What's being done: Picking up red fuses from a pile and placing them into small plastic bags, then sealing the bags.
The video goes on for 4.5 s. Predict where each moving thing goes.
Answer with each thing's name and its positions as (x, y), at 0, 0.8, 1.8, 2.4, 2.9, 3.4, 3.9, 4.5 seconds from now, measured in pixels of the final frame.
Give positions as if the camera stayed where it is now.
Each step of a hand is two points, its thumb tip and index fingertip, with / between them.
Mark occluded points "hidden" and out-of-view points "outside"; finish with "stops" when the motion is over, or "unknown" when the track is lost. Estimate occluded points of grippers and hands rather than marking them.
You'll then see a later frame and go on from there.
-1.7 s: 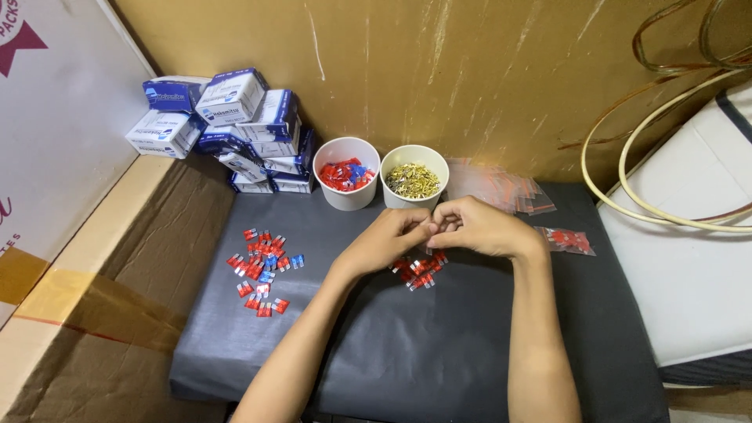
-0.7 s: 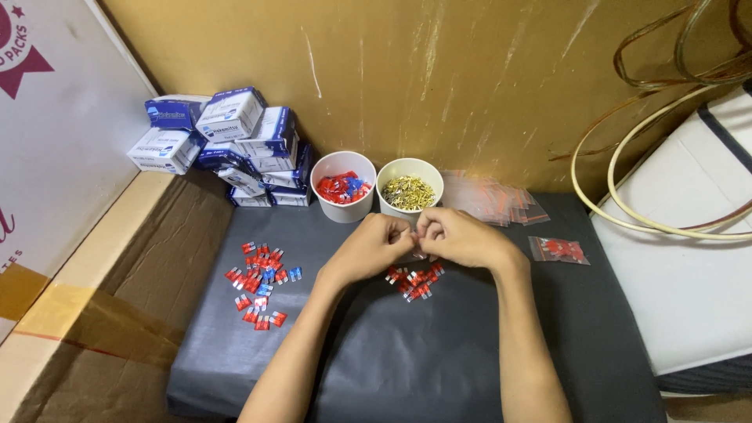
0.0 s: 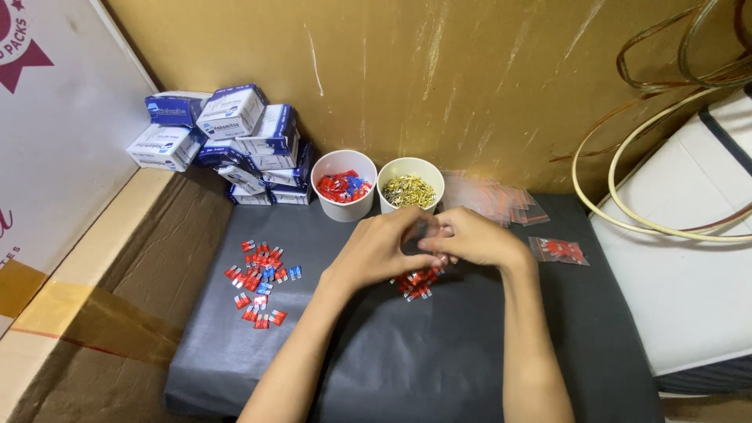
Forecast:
small clear zip bag: (423, 239) (430, 238) (421, 225) (396, 240) (392, 248) (390, 243) stops
red blade fuse: (437, 268) (437, 268) (437, 268) (434, 275) (437, 195) (391, 256) stops
left hand: (438, 264)/(430, 225) (441, 263)/(439, 226) (428, 242)/(427, 214) (391, 210)/(425, 209) (393, 219)/(427, 224) (390, 209)/(423, 214) (381, 205)/(419, 208) (382, 209)/(421, 210)
right hand: (422, 253)/(423, 254) (425, 242)/(419, 241) (442, 222)/(448, 240) (443, 281)/(440, 268) (434, 202)/(441, 187) (429, 196)/(427, 197) (436, 280)/(430, 266) (435, 282)/(430, 271)

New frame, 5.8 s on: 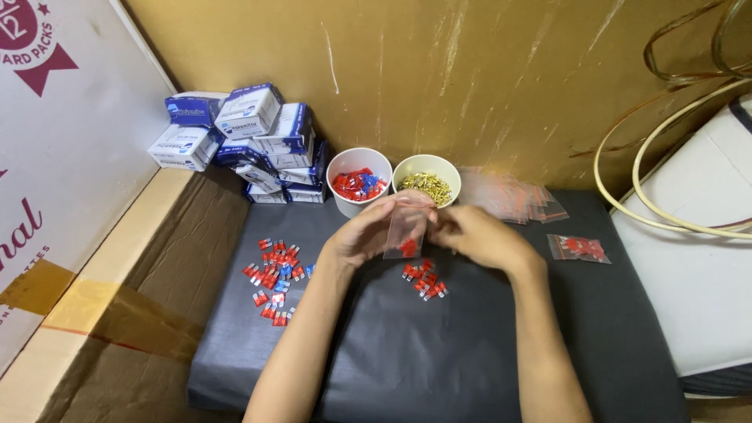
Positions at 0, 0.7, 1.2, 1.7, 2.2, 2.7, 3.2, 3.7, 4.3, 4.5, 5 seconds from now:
small clear zip bag: (405, 235) (420, 238) (421, 238) (422, 239) (408, 232) (409, 230) (403, 235) (415, 238) (405, 231) stops
red blade fuse: (427, 266) (430, 268) (464, 189) (424, 250) hidden hidden hidden hidden hidden hidden hidden
red blade fuse: (410, 271) (410, 271) (410, 271) (410, 271) (410, 271) (407, 272) (434, 205) (422, 222) hidden hidden hidden
left hand: (397, 201)/(437, 202) (410, 203)/(452, 202) (413, 214)/(447, 213) (413, 216)/(447, 215) (393, 203)/(435, 198) (393, 202)/(436, 196) (390, 208)/(437, 203) (407, 219)/(444, 213) (390, 206)/(436, 203) (388, 202)/(433, 200) (388, 201)/(433, 197)
right hand: (433, 241)/(424, 237) (429, 268)/(432, 257) (457, 199)/(475, 188) (449, 189)/(446, 188) (436, 259)/(438, 256) (412, 281)/(416, 271) (436, 207)/(435, 201) (429, 208)/(425, 195) (417, 278)/(428, 269) (423, 287)/(423, 282) (414, 274)/(430, 266)

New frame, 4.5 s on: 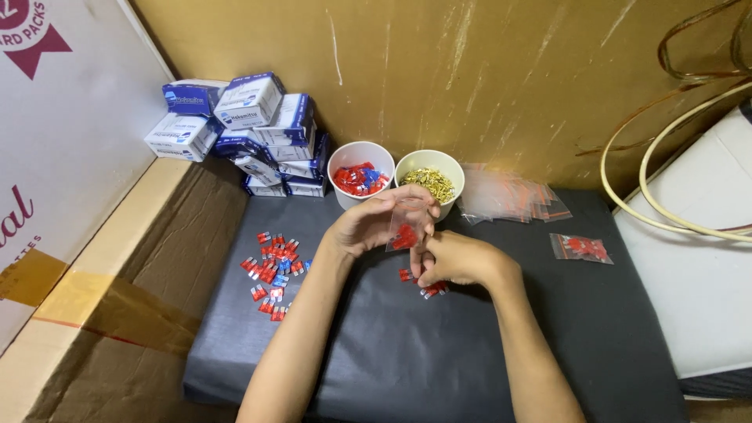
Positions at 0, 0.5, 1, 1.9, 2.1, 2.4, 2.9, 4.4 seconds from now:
red blade fuse: (418, 278) (422, 272) (456, 191) (431, 202) (423, 220) hidden hidden hidden
red blade fuse: (404, 275) (404, 275) (404, 275) (404, 275) (404, 275) (404, 275) (404, 275) (438, 198)
left hand: (392, 199)/(437, 198) (392, 198)/(436, 195) (390, 202)/(433, 199) (404, 213)/(446, 212) (403, 214)/(447, 210) (398, 208)/(442, 208) (394, 202)/(438, 202) (406, 211)/(441, 215)
right hand: (423, 286)/(424, 280) (415, 272)/(431, 265) (461, 185)/(460, 194) (433, 191)/(436, 207) (429, 196)/(432, 208) (450, 189)/(449, 208) (415, 278)/(427, 264) (444, 197)/(447, 186)

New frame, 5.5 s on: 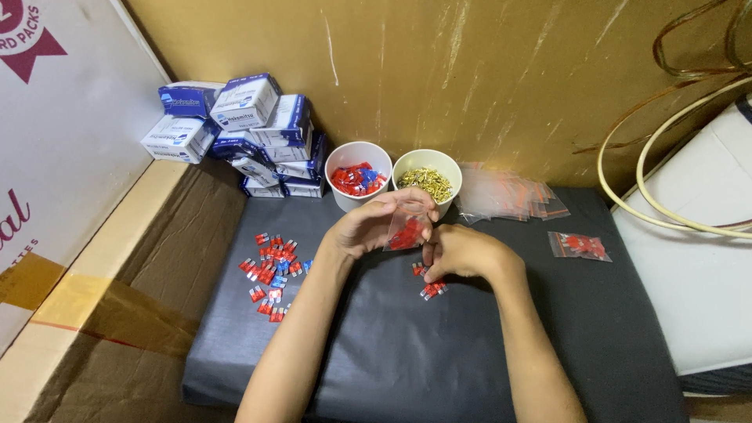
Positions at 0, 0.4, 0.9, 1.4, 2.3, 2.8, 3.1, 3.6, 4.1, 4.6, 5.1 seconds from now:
red blade fuse: (427, 273) (430, 263) (451, 196) (427, 211) hidden hidden hidden hidden hidden hidden hidden
red blade fuse: (417, 269) (417, 269) (417, 269) (417, 269) (417, 269) (417, 269) (420, 272) (442, 235) (445, 207) (436, 208) (435, 211)
left hand: (394, 206)/(436, 204) (393, 204)/(435, 204) (400, 212)/(442, 214) (406, 220)/(445, 213) (399, 214)/(440, 214) (397, 210)/(438, 209) (397, 208)/(437, 207) (397, 209)/(437, 209) (410, 218)/(444, 220) stops
right hand: (427, 280)/(429, 268) (430, 273)/(434, 265) (457, 187)/(456, 187) (430, 204)/(430, 200) (450, 229)/(432, 230) (419, 276)/(429, 270) (423, 278)/(428, 270) (445, 239)/(439, 232) (448, 198)/(439, 193) (442, 199)/(432, 193) (441, 204)/(431, 200)

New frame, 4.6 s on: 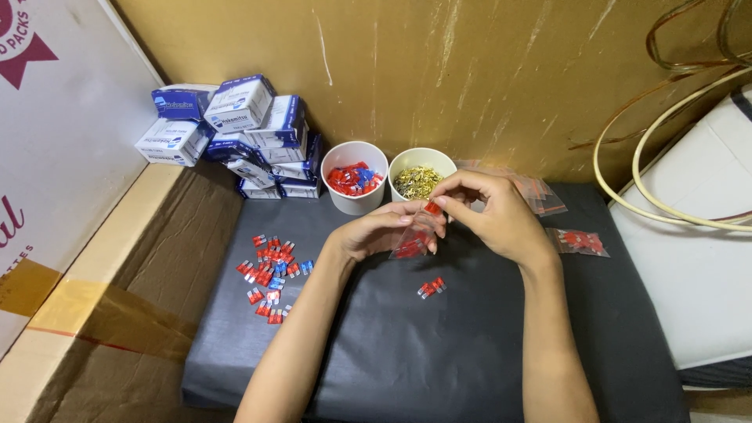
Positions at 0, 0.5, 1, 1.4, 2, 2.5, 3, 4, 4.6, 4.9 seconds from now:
small clear zip bag: (415, 239) (414, 239) (412, 238) (409, 234) (409, 233) (416, 234) (420, 238) (405, 220) (405, 211) (405, 211)
red blade fuse: (432, 208) (431, 211) (423, 222) hidden hidden hidden hidden hidden hidden hidden
red blade fuse: (438, 284) (438, 284) (438, 284) (438, 284) (436, 282) (451, 196) (441, 202) hidden hidden hidden
left hand: (411, 220)/(443, 218) (412, 218)/(444, 215) (410, 216)/(442, 217) (404, 212)/(439, 212) (407, 212)/(442, 213) (412, 223)/(445, 216) (412, 231)/(451, 224) (378, 204)/(426, 190) (386, 192)/(425, 182) (385, 192)/(425, 182)
right hand: (439, 199)/(429, 193) (438, 203)/(428, 199) (443, 194)/(435, 202) (445, 261)/(443, 250) (442, 290)/(440, 280) (454, 199)/(453, 182) (441, 209)/(449, 199) (435, 256)/(435, 252) (431, 295)/(429, 290) (434, 300)/(428, 287)

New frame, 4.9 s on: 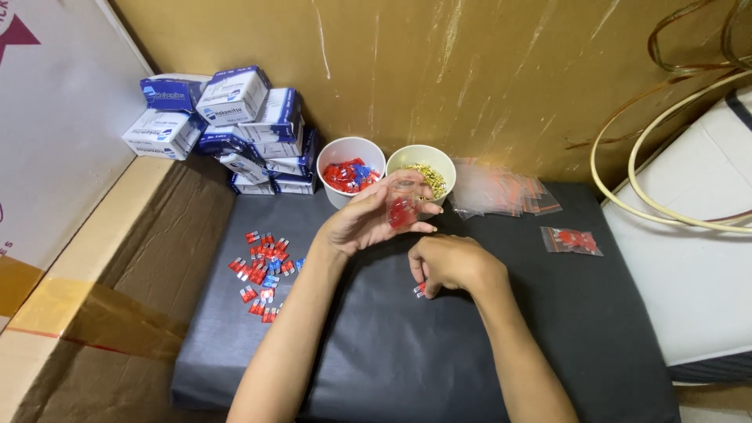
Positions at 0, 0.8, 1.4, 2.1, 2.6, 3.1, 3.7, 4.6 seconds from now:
small clear zip bag: (403, 208) (411, 223) (411, 221) (434, 217) (434, 222) (436, 226) (427, 228) (429, 225)
red blade fuse: (421, 289) (448, 180) hidden hidden hidden hidden hidden hidden
left hand: (383, 189)/(423, 179) (403, 208)/(441, 201) (404, 204)/(436, 201) (447, 223)/(458, 220) (446, 229)/(458, 220) (446, 227)/(458, 218) (438, 213)/(445, 220) (433, 208)/(441, 212)
right hand: (430, 298)/(424, 285) (449, 181)/(454, 172) (431, 223)/(421, 201) (442, 209)/(433, 200) (444, 212)/(438, 212) (444, 209)/(439, 213) (442, 217)/(442, 199) (445, 216)/(442, 217)

